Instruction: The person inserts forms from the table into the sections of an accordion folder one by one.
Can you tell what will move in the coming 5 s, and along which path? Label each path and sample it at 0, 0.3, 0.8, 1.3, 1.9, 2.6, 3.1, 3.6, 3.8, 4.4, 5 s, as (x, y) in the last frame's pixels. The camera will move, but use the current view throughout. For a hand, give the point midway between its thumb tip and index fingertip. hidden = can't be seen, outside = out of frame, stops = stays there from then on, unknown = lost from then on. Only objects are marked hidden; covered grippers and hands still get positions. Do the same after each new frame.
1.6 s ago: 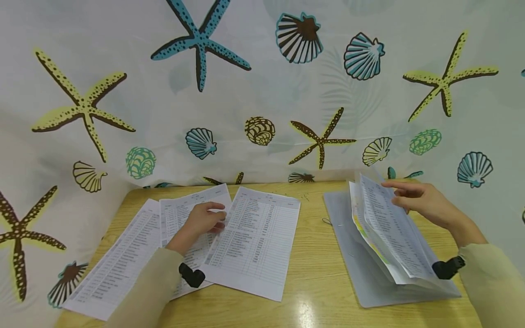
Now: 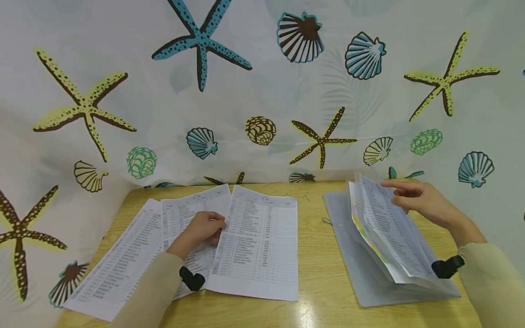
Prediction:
printed paper form: (258, 240) (258, 241) (261, 238) (277, 234) (298, 234) (311, 230) (319, 228) (325, 227) (330, 229) (342, 235) (346, 236)
left hand: (217, 217) (216, 216) (220, 217) (233, 214) (254, 210) (265, 205) (270, 205) (275, 206) (278, 209) (290, 213) (296, 213)

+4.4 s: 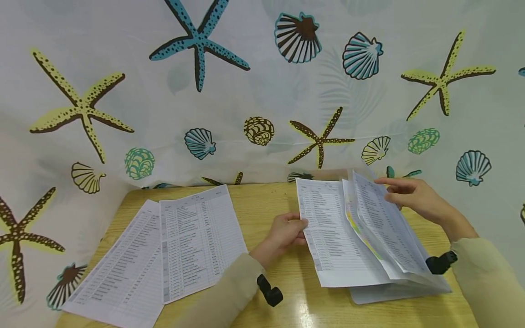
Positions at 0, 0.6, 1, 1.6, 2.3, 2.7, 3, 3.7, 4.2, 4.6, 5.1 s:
printed paper form: (340, 234) (345, 235) (347, 238) (350, 239) (353, 240) (354, 240) (355, 240) (357, 242) (358, 242) (357, 241) (352, 240)
left hand: (289, 213) (295, 213) (302, 217) (307, 217) (315, 218) (318, 217) (319, 218) (321, 216) (320, 215) (320, 215) (314, 216)

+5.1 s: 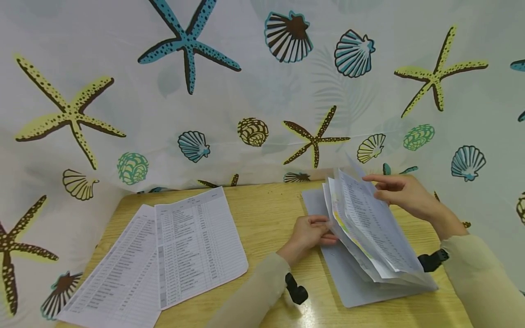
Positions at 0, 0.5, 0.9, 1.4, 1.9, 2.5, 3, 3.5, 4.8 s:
left hand: (311, 216) (293, 212) (274, 209) (245, 207) (209, 209) (173, 213) (147, 222) (144, 226) (154, 228)

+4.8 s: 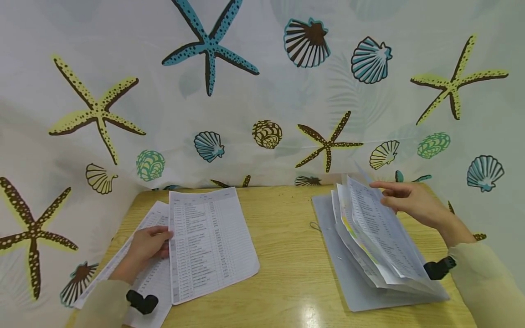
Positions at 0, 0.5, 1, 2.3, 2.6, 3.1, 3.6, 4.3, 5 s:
printed paper form: (210, 241) (221, 238) (236, 238) (278, 238) (285, 239) (294, 238) (304, 240) (304, 233) (315, 240)
left hand: (167, 225) (178, 222) (194, 219) (231, 214) (238, 214) (245, 212) (256, 212) (255, 209) (262, 219)

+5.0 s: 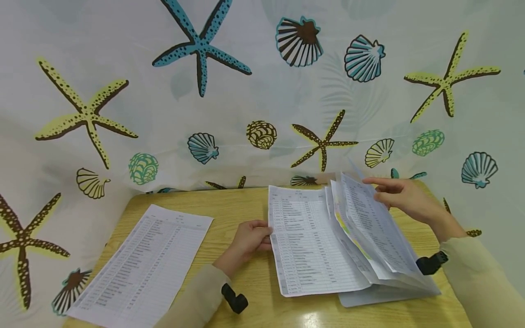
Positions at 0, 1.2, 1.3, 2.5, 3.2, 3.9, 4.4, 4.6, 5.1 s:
printed paper form: (312, 241) (324, 243) (326, 243) (327, 239) (328, 239) (333, 245) (335, 245) stops
left hand: (258, 221) (268, 219) (269, 219) (273, 215) (272, 215) (289, 220) (295, 221) (296, 221) (302, 221)

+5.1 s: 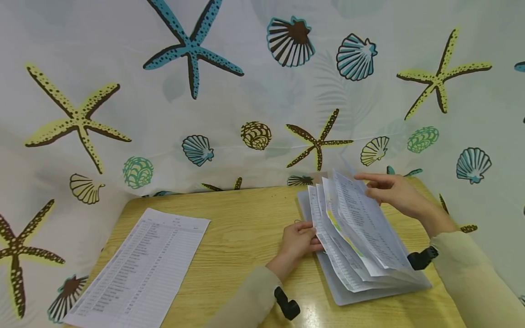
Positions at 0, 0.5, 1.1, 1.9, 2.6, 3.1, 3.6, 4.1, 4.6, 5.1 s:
printed paper form: (135, 270) (135, 270) (135, 270) (135, 270) (135, 270) (135, 270) (135, 270) (135, 270) (137, 270) (146, 271)
left hand: (298, 221) (301, 221) (305, 220) (294, 218) (238, 211) (205, 210) (165, 217) (127, 225) (118, 232) (121, 242)

